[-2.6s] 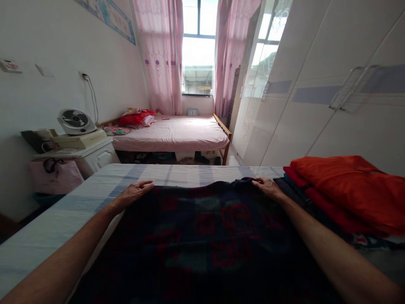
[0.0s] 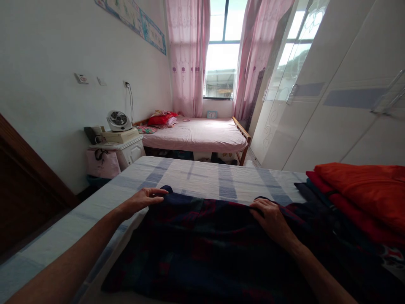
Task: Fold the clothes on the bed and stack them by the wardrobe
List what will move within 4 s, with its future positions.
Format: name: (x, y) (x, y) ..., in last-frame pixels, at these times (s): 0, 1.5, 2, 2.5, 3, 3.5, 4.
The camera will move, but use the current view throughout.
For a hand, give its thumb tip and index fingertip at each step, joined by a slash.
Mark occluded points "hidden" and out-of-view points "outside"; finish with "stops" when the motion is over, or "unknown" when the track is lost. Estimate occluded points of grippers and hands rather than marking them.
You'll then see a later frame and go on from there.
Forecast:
dark navy, green and red plaid shirt: (206, 247) (226, 247) (233, 255) (234, 254) (233, 255) (230, 248) (226, 249)
left hand: (164, 197)/(168, 193) (183, 221)/(188, 206) (189, 213)/(191, 204) (223, 227)/(228, 217) (222, 227)/(228, 216) (222, 228)/(227, 211) (193, 209)/(196, 200)
right hand: (251, 209)/(249, 210) (293, 179)/(285, 177) (323, 230)/(311, 225) (295, 204)/(291, 207) (322, 229)/(303, 211) (292, 198)/(292, 201) (300, 217)/(298, 219)

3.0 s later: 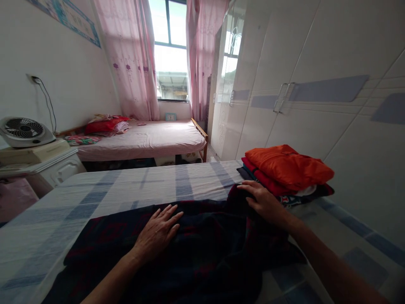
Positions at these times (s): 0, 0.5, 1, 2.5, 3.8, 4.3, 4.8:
left hand: (178, 225)/(184, 213) (178, 226)/(182, 208) (146, 218)/(150, 208) (125, 264)/(121, 266) unknown
right hand: (246, 199)/(236, 189) (234, 181)/(235, 183) (238, 194)/(238, 196) (252, 209)/(245, 206) (252, 214)/(241, 209) (230, 215)/(222, 210) (221, 190)/(217, 193)

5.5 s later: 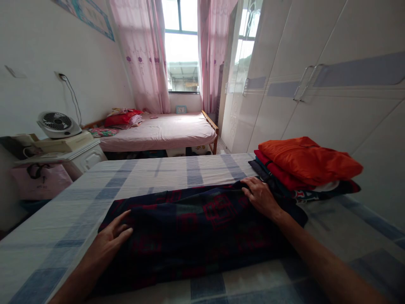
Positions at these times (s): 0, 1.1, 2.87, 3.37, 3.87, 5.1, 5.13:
dark navy, green and red plaid shirt: (193, 231) (197, 228) (136, 251) (148, 242) (156, 230) (201, 233) (201, 232)
right hand: (243, 187)/(238, 182) (294, 217)/(291, 214) (149, 193)/(150, 185) (181, 187)/(185, 191) (191, 179)/(191, 174) (219, 184)/(220, 185) (218, 183)/(218, 184)

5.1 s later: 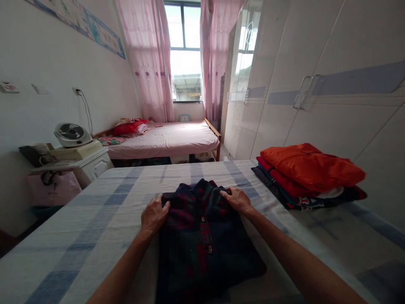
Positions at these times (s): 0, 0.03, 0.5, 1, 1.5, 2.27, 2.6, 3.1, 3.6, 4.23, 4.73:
dark navy, green and red plaid shirt: (206, 241) (206, 239) (203, 231) (200, 222) (198, 221) (202, 221) (201, 219) (200, 217) (202, 219) (200, 226) (204, 233)
left hand: (168, 199)/(165, 192) (168, 199)/(168, 192) (171, 190)/(173, 184) unknown
right hand: (223, 191)/(224, 192) (221, 190)/(221, 191) (219, 183)/(217, 179) (200, 189)/(199, 189) (193, 196)/(200, 185) (210, 188)/(208, 188) (215, 182)/(209, 177) (215, 177)/(215, 181) unknown

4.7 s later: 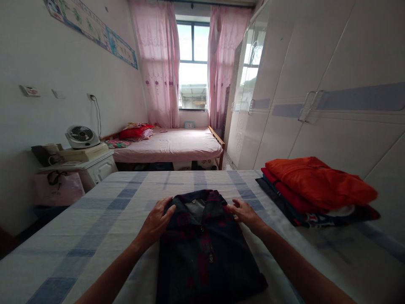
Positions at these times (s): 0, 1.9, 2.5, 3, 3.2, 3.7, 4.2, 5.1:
dark navy, green and red plaid shirt: (206, 245) hidden (321, 179) stops
left hand: (174, 205)/(174, 197) (163, 223)/(165, 215) (166, 223)/(169, 218) (167, 224)/(169, 219) (167, 225)/(168, 219) (167, 225)/(168, 219) (168, 227)/(169, 221) (168, 229)/(169, 221)

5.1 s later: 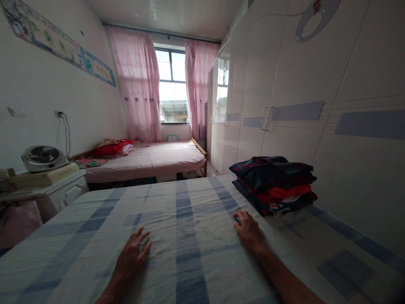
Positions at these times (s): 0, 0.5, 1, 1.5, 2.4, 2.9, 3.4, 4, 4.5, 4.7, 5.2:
dark navy, green and red plaid shirt: (272, 173) (272, 173) (272, 173) (270, 174) (179, 246) (170, 225) (87, 246) (41, 287) outside (25, 294) (72, 242)
left hand: (148, 241)/(150, 234) (149, 241)/(150, 234) (149, 241)/(150, 233) (148, 241)/(150, 233) (147, 238)/(147, 234) (119, 195)/(116, 202) (72, 190)/(71, 197) unknown
right hand: (238, 223)/(234, 217) (239, 223)/(234, 217) (240, 213)/(235, 207) (264, 175)/(268, 176) (202, 199)/(201, 202) (224, 212)/(221, 211) (225, 213)/(222, 212) (225, 215)/(221, 213) (224, 215)/(221, 214) (225, 215)/(220, 214) (256, 175)/(256, 169)

